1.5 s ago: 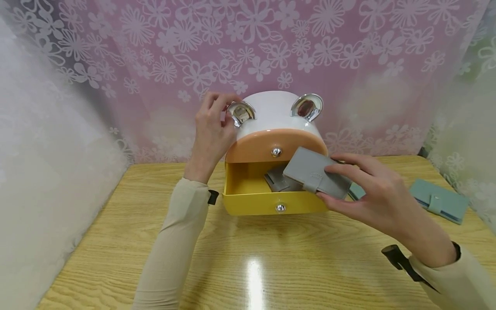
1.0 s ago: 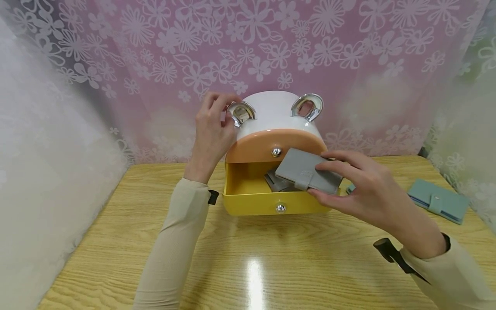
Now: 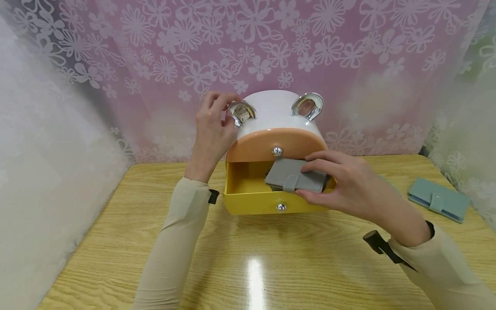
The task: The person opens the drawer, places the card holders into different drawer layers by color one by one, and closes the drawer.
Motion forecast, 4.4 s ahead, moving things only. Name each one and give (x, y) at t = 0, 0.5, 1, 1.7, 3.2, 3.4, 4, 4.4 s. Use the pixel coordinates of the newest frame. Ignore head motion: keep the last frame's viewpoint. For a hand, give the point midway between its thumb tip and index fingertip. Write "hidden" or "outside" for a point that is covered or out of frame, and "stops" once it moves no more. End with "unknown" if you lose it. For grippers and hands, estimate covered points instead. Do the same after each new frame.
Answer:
right hand: (305, 185) (301, 183) (294, 181) (296, 182) (284, 209) (284, 213) (284, 213) (287, 208)

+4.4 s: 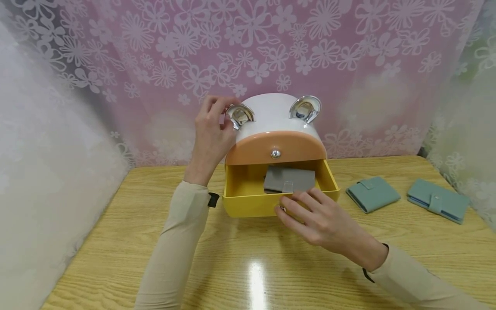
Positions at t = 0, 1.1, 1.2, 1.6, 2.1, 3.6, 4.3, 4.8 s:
yellow drawer: (280, 200) (279, 194) (279, 193) (279, 190) (278, 186) (277, 179) stops
right hand: (286, 210) (285, 202) (285, 200) (284, 197) (284, 192) (281, 184) (280, 181) (280, 179)

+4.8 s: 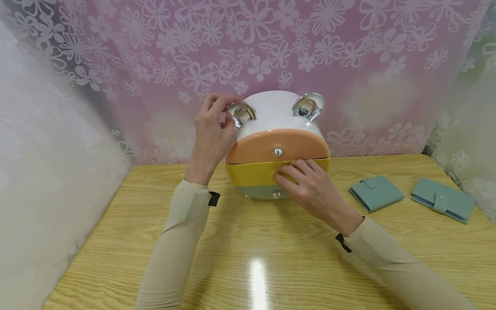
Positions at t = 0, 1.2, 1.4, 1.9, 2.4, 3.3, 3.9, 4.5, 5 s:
right hand: (282, 178) (281, 183) (280, 188) (281, 197) stops

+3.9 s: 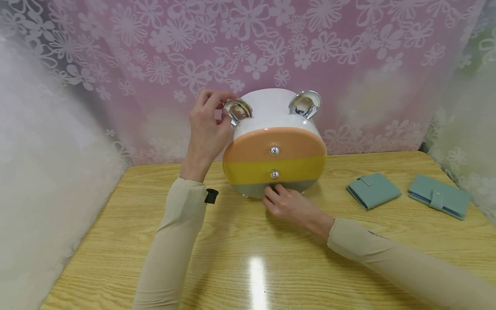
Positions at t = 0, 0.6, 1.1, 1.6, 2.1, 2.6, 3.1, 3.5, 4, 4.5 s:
green drawer: (271, 189) (274, 191) (275, 191) (275, 191) (276, 194) (276, 196) (277, 197) stops
right hand: (276, 195) (276, 199) (277, 199) (277, 200) (277, 205) (278, 208) (277, 210) (277, 212) (278, 213) (277, 217)

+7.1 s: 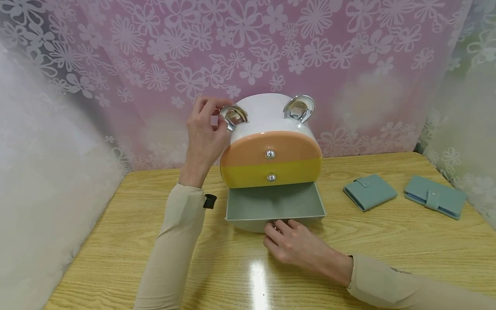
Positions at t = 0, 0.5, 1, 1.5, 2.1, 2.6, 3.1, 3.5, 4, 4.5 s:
right hand: (275, 236) (274, 236) (279, 229) (282, 222) (292, 211) (301, 203) (311, 197) (317, 194) (327, 191) (338, 187)

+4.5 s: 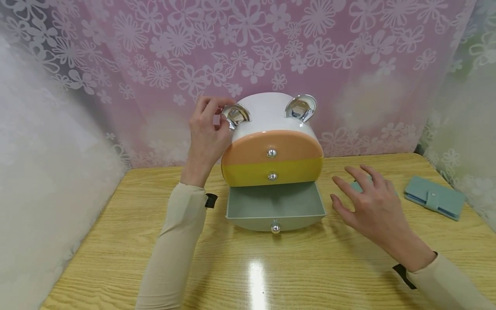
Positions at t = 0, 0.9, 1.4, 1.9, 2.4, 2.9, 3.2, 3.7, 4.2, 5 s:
green card holder: (364, 187) (364, 187) (364, 187) (362, 189) (360, 190) (365, 185) (376, 181) (362, 182) (361, 184) (354, 185)
right hand: (339, 187) (352, 184) (358, 186) (357, 189) (356, 191) (355, 186) (360, 184) (365, 185) stops

